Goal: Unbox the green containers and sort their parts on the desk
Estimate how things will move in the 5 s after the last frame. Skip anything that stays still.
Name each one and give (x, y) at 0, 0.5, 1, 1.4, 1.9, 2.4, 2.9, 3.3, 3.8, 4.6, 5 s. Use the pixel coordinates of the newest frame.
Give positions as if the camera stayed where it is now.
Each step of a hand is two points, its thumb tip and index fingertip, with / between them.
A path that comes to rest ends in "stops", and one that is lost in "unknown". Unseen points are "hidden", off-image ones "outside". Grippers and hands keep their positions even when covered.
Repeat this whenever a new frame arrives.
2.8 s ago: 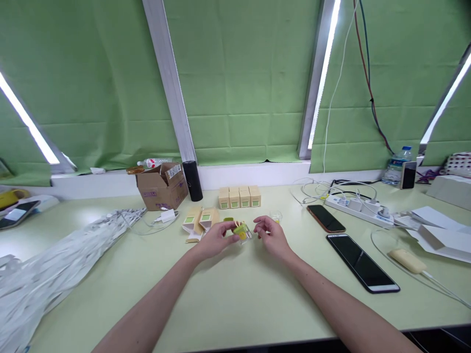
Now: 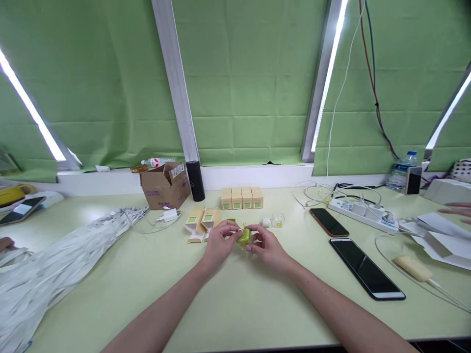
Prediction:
green plastic container shell: (244, 235) (242, 233) (229, 224) stops
clear plastic cover: (250, 240) (250, 236) (249, 231) (252, 229) (266, 211) (289, 215) (288, 217) (284, 220) hidden hidden hidden
left hand: (243, 231)/(242, 234) (239, 227)/(239, 232) (228, 217)/(226, 221) stops
right hand: (245, 248)/(245, 231) (246, 245)/(247, 228) (252, 240)/(252, 223) (257, 236)/(258, 221) (268, 219)/(273, 204) (292, 219)/(290, 208) (291, 221)/(288, 208) (284, 222)/(278, 219) (282, 220)/(278, 217) stops

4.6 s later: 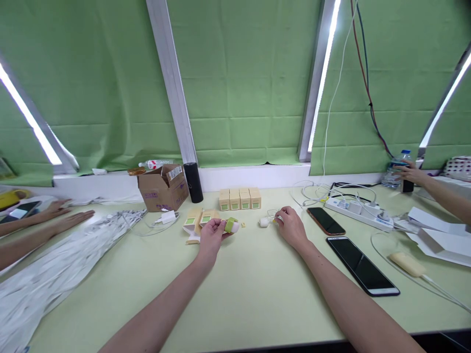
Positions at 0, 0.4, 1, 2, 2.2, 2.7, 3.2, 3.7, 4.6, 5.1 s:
green plastic container shell: (229, 226) (229, 225) (234, 226) (253, 224) (248, 225) (242, 224) (241, 225) (241, 229) (241, 227) (240, 226)
white rounded insert: (235, 227) (236, 227) (240, 226) (247, 223) (245, 228) stops
left hand: (229, 219)/(225, 224) (228, 219)/(226, 225) (235, 224)/(234, 225) (242, 233)/(242, 218) (244, 233)/(245, 223) (246, 233)/(244, 221) (246, 232)/(243, 219) (246, 236)/(246, 221) (242, 230)/(246, 222) (239, 227)/(245, 220)
right hand: (279, 218)/(275, 218) (279, 218)/(275, 215) (240, 237)/(243, 218) (247, 229)/(249, 218) (245, 229)/(250, 218) (250, 222)/(250, 221) (250, 230)/(248, 215) (251, 233)/(243, 223) (248, 235)/(242, 224) (248, 231)/(241, 223)

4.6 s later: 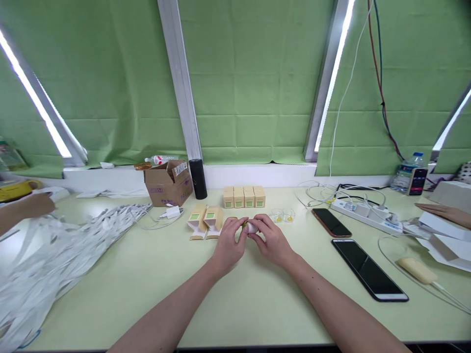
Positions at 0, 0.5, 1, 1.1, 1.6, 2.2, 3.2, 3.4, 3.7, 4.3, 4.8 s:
green plastic container shell: (245, 225) (244, 223) (244, 223) (245, 224) (245, 224) (250, 226) (237, 219) stops
white rounded insert: (251, 227) (249, 225) (248, 225) (248, 225) (252, 223) (258, 218) (268, 203) (263, 204) (259, 209) (256, 217) (255, 218)
left hand: (246, 228)/(250, 220) (243, 225)/(249, 218) (241, 224)/(249, 223) (241, 223)/(249, 225) (249, 228)/(249, 220) (251, 232)/(249, 220) (238, 221)/(235, 210) stops
right hand: (252, 233)/(246, 222) (252, 229)/(245, 220) (251, 228)/(245, 220) (251, 228)/(245, 220) (254, 228)/(250, 220) (261, 216)/(257, 217) (268, 206)/(269, 196) (262, 207)/(264, 198) (262, 214)/(255, 206) (266, 222)/(258, 209) (270, 221)/(264, 215)

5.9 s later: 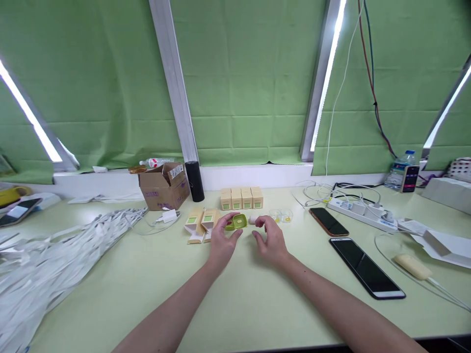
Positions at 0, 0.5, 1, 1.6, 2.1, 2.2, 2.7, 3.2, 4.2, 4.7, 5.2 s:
green plastic container shell: (239, 222) (245, 222) (250, 228) (256, 228) (254, 229) (255, 229) (253, 231) (252, 232) (255, 229) (252, 229) (251, 233)
left hand: (241, 229)/(237, 215) (246, 228)/(241, 218) (244, 222)/(254, 237) (248, 231)/(246, 222) (246, 232)/(248, 227) (246, 232)/(248, 228) (245, 232)/(247, 232) (248, 233)/(246, 235) (248, 235)/(246, 220) (249, 236)/(250, 221) (251, 238)/(253, 226)
right hand: (257, 233)/(256, 225) (254, 236)/(253, 220) (252, 237)/(252, 221) (253, 235)/(253, 221) (253, 237)/(251, 222) (253, 237)/(251, 221) (252, 239)/(250, 223) (251, 240)/(248, 224) (254, 237)/(253, 214) (256, 237)/(254, 219) (259, 231)/(251, 232)

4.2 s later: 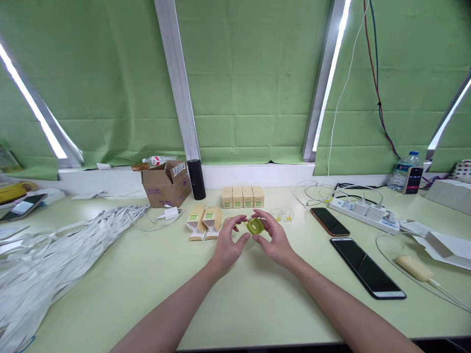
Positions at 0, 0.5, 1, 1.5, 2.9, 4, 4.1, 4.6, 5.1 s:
green plastic container shell: (255, 227) (253, 227) (251, 231) (252, 231) (248, 224) (223, 210) stops
small yellow ring: hidden hidden hidden hidden (254, 225) (248, 223) (246, 223) (242, 222) (243, 221)
left hand: (249, 233)/(247, 218) (250, 234)/(251, 219) (251, 236)/(254, 224) (251, 236)/(254, 224) (247, 230)/(246, 219) (219, 210)/(224, 215) (218, 210)/(222, 215) (220, 211)/(222, 217) (222, 212)/(223, 219)
right hand: (254, 235)/(254, 212) (256, 235)/(255, 217) (259, 229)/(251, 230) (261, 228)/(254, 231) (260, 228)/(256, 233) (255, 219)/(252, 223) (251, 220)/(247, 223) (245, 221)/(243, 221) (250, 223)/(245, 224)

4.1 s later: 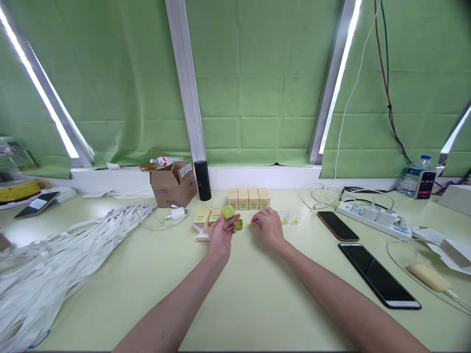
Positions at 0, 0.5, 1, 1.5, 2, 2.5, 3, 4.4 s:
green plastic container shell: (228, 211) (227, 212) (229, 211) (230, 207) (226, 203) (230, 217) (224, 219) (228, 221)
left hand: (225, 211)/(229, 216) (227, 212)/(228, 218) (229, 213)/(230, 220) (232, 212)/(231, 214) (225, 212)/(226, 211) (225, 222)/(229, 227) (218, 224)/(222, 230) (209, 219)/(209, 210)
right hand: (257, 222)/(253, 224) (251, 223)/(249, 223) (256, 225)/(250, 226) (251, 223)/(247, 225) (242, 226)/(239, 224) (244, 227)/(241, 223) (245, 226)/(240, 217) (253, 223)/(249, 225)

